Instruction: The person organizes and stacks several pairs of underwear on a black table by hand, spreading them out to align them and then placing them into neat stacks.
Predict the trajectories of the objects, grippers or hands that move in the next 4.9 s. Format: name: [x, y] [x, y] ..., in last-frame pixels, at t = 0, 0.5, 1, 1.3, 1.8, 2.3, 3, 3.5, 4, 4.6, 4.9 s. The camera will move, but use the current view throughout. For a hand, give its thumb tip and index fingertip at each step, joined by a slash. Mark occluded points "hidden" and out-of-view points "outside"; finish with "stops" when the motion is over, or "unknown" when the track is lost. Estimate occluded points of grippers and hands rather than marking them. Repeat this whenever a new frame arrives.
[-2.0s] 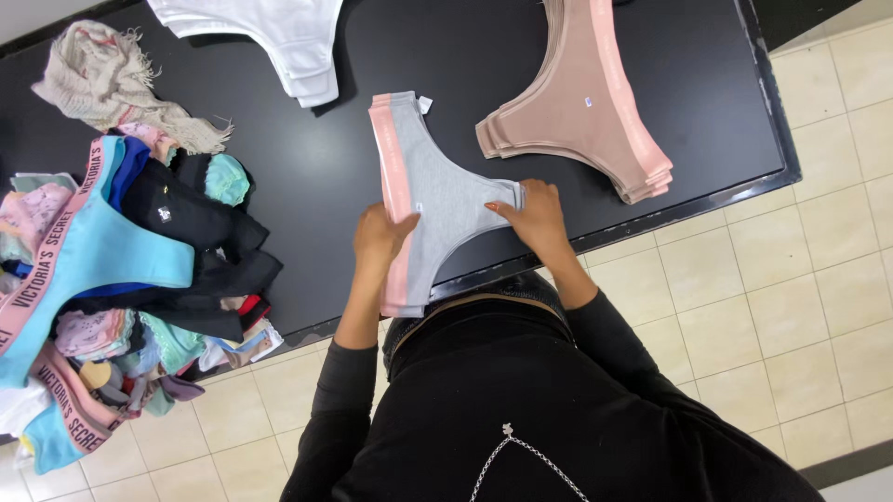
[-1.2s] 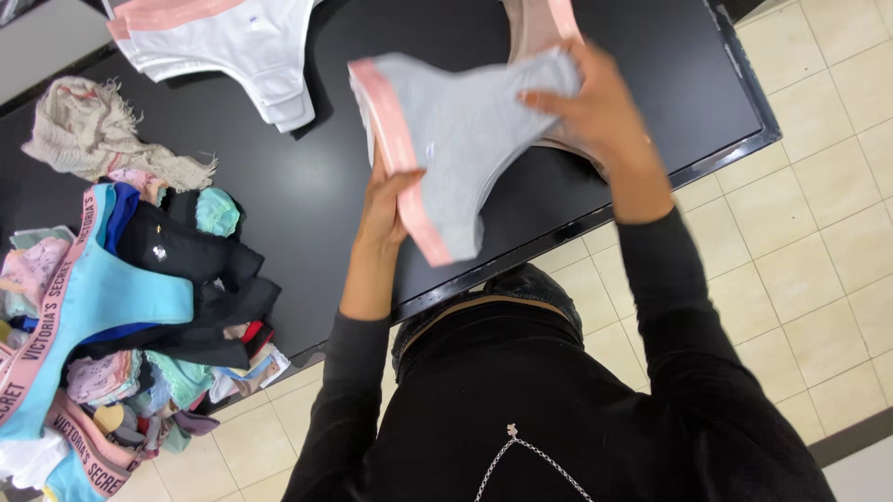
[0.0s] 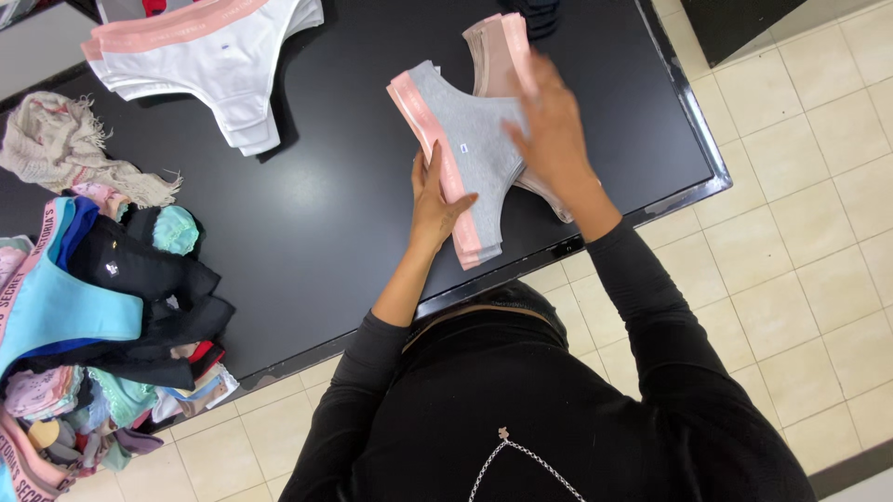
grey underwear stack with pink waistbands: [477, 148] [479, 145] [475, 156] [475, 156] [475, 156] [475, 156] [475, 156] [475, 156] [531, 146] [551, 105] [553, 102]
beige underwear stack with pink waistbands: [500, 67] [500, 67] [500, 67] [500, 67] [500, 67] [500, 67] [500, 67] [500, 67] outside outside [590, 109]
black underwear stack with pink waistbands: [540, 17] [540, 17] outside outside outside [503, 113] [510, 122] [517, 105] [573, 43] [591, 14] [600, 22]
left hand: [478, 199]/[438, 144] [499, 207]/[490, 152] outside outside outside outside [511, 9]/outside [499, 163]/[512, 128] [555, 120]/[574, 85] outside [307, 66]/[259, 37]
right hand: [503, 126]/[512, 73] [496, 106]/[506, 84] outside outside outside [560, 164]/[579, 167] [559, 187]/[595, 148] [524, 194]/[538, 142] [601, 122]/[597, 73] [611, 94]/[627, 37] [515, 120]/[519, 58]

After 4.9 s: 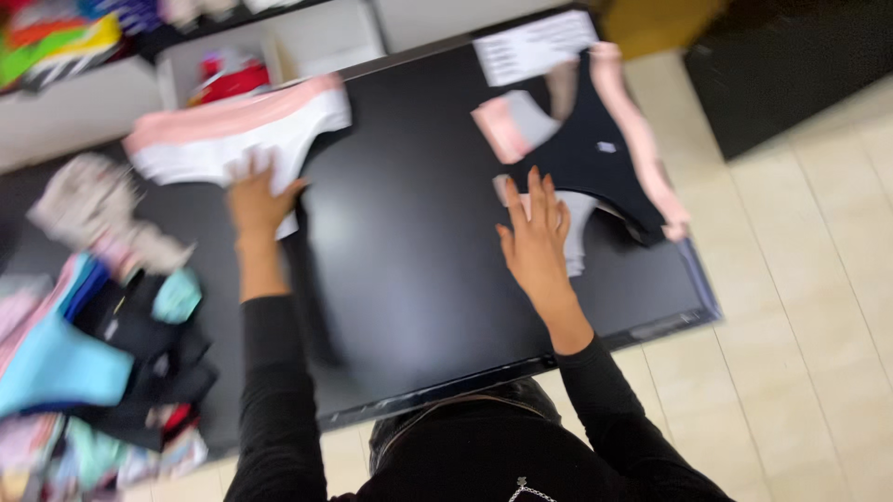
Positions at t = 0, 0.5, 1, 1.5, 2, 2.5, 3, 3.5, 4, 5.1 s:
white underwear stack with pink waistbands: [248, 151] [315, 277] [309, 332] [301, 330] [301, 330] [301, 330] [301, 330] [281, 329] [280, 320] [280, 320]
white underwear with pink waistband: [251, 151] [325, 276] [330, 325] [334, 317] [321, 322] [306, 285] [286, 215] stops
white underwear with pink waistband: hidden hidden hidden hidden hidden hidden [267, 360] [230, 370] [217, 371] [195, 403]
left hand: [317, 170]/[278, 142] [375, 334]/[346, 293] [234, 327]/[211, 327] [220, 314]/[218, 323] [194, 332]/[192, 313] [180, 281]/[177, 266] [242, 336]/[213, 318] [212, 323]/[169, 334] [166, 320]/[156, 326] [168, 358]/[173, 360]
right hand: [503, 236]/[509, 188] [345, 324]/[328, 285] [364, 282]/[380, 255] [393, 268]/[399, 261] [392, 283]/[398, 274] [351, 241]/[372, 233] [390, 282]/[392, 250] [351, 256]/[365, 259] [357, 246]/[372, 248] [403, 256]/[411, 259]

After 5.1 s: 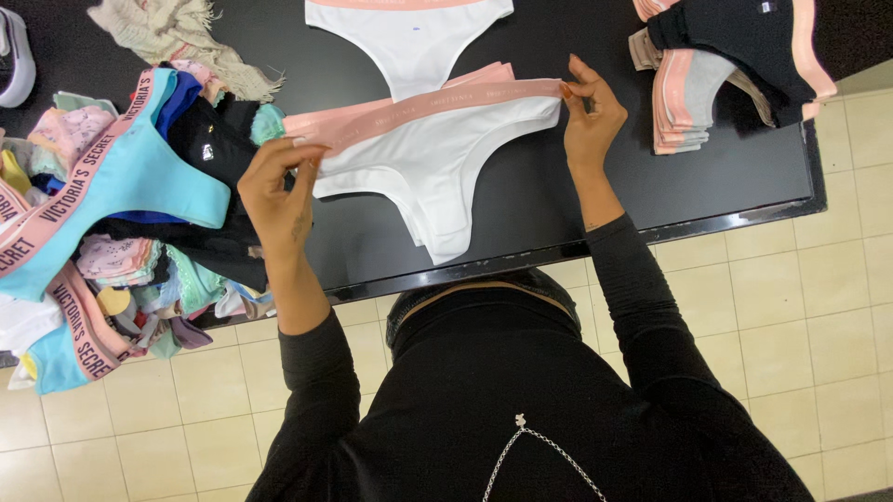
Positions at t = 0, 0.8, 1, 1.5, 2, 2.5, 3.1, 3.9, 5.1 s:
white underwear stack with pink waistbands: [405, 153] [405, 153] [417, 142] [392, 81] [390, 95] stops
white underwear with pink waistband: [414, 35] [414, 35] [414, 35] [385, 15] [372, 2] stops
white underwear with pink waistband: [435, 146] [539, 186] [539, 181] [549, 188] stops
white underwear with pink waistband: hidden [428, 140] [427, 145] [403, 87] [414, 83] [389, 239] [381, 219] stops
white underwear with pink waistband: hidden hidden hidden hidden hidden [393, 93] [389, 93] [390, 61] [387, 219]
left hand: [314, 156]/[324, 157] [456, 194]/[443, 164] [432, 186]/[406, 147] [401, 103]/[381, 57] [295, 23]/[286, 52] [231, 222]/[207, 225] [302, 109]/[303, 111] [261, 61]/[236, 61] [291, 194]/[288, 189]
right hand: [565, 80]/[565, 90] [565, 170]/[600, 130] [551, 174]/[576, 134] [539, 85]/[543, 56] [515, 7]/[527, 18] [535, 176]/[552, 171] [465, 31]/[478, 7] outside [469, 159]/[466, 159]

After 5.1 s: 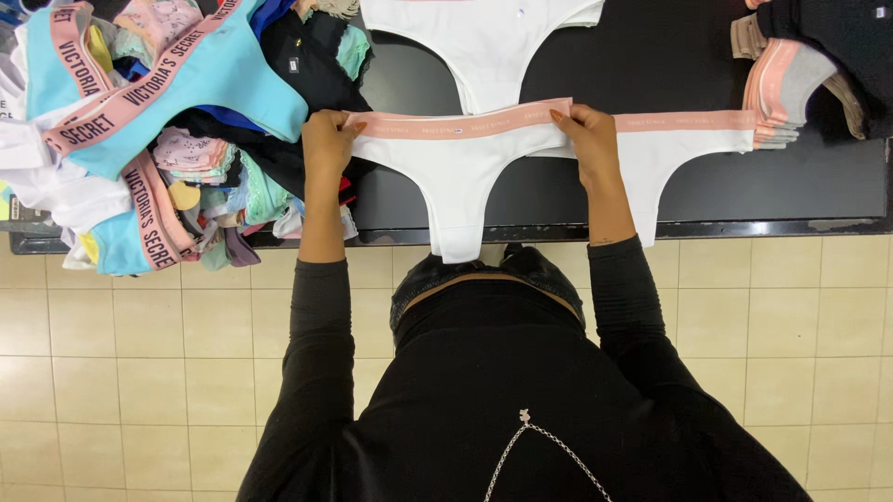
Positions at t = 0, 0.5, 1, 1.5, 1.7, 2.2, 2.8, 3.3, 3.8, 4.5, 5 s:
white underwear with pink waistband: [452, 165] [452, 165] [462, 158] [454, 157] [453, 156] [471, 211] [492, 136] [492, 136] [492, 136] [492, 136] hidden
white underwear with pink waistband: [456, 165] [466, 167] [466, 166] [457, 163] [457, 162] [476, 217] [490, 137] [490, 137] [490, 137] [490, 137] hidden
white underwear with pink waistband: [488, 31] [488, 31] [488, 31] [488, 31] [488, 31] [488, 31] [488, 31] [492, 27] outside [463, 190] [463, 170]
left hand: [364, 122]/[362, 117] [371, 127]/[359, 124] [350, 129]/[341, 138] [332, 138]/[315, 140] [313, 155]/[294, 155] [262, 235]/[244, 230] [355, 115]/[329, 103] outside outside [331, 136]/[323, 143] [350, 141]/[337, 149]
right hand: [553, 115]/[550, 115] [560, 121]/[560, 124] [570, 119]/[568, 123] [563, 118]/[569, 113] [595, 123]/[610, 126] [683, 181]/[703, 176] [572, 74]/[586, 48] outside outside [579, 139]/[596, 133] [551, 117]/[563, 118]

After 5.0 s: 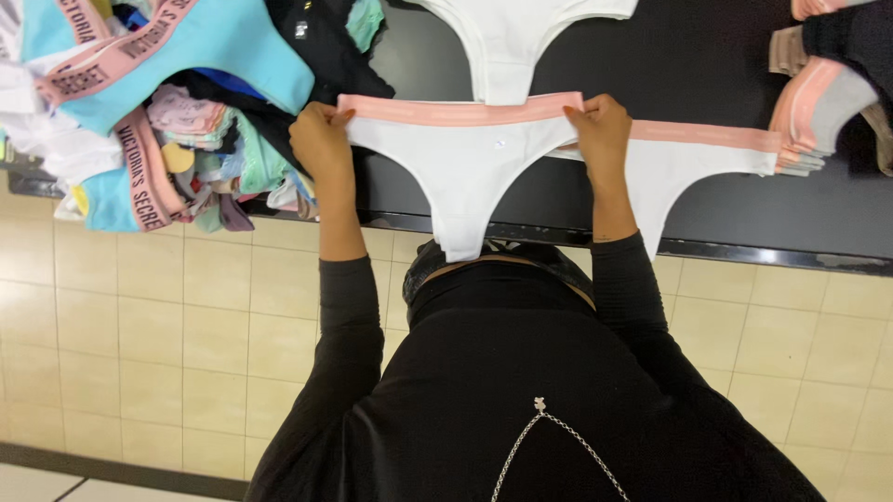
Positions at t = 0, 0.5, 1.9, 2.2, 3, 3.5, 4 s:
white underwear with pink waistband: [508, 25] [508, 25] outside outside [465, 150] [478, 149] [659, 236]
left hand: [348, 109]/[334, 117] [343, 114]/[335, 121] outside outside [347, 115]/[326, 117] [360, 118]/[342, 122] [509, 196]/[495, 197]
right hand: [562, 107]/[575, 109] [552, 106]/[570, 110] outside outside [569, 109]/[573, 109] [614, 121]/[619, 122] [865, 245]/[877, 255]

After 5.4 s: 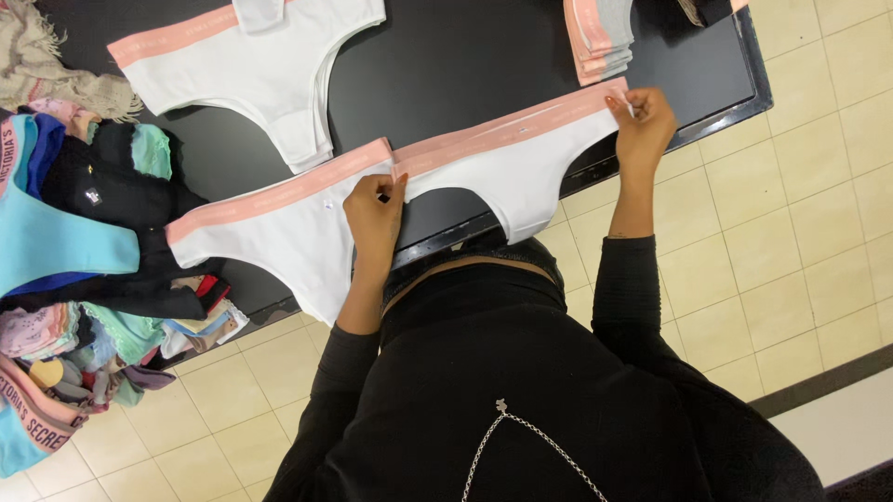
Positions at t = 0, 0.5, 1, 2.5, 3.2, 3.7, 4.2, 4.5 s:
white underwear with pink waistband: [513, 156] [536, 153] [540, 154] [544, 71] [504, 94] [504, 94] [504, 94] hidden
white underwear with pink waistband: [513, 165] [539, 157] [544, 156] [548, 66] [502, 95] [502, 95] [502, 95] hidden
white underwear with pink waistband: [265, 67] [265, 67] [265, 67] [265, 67] [253, 70] [239, 71] [409, 72] [526, 91]
left hand: [402, 184]/[397, 198] [410, 172]/[393, 168] [420, 162]/[417, 156] [531, 112]/[536, 69] [127, 61]/[95, 58] unknown
right hand: [607, 90]/[624, 93] [634, 86]/[644, 87] [637, 70]/[646, 74] outside outside outside unknown

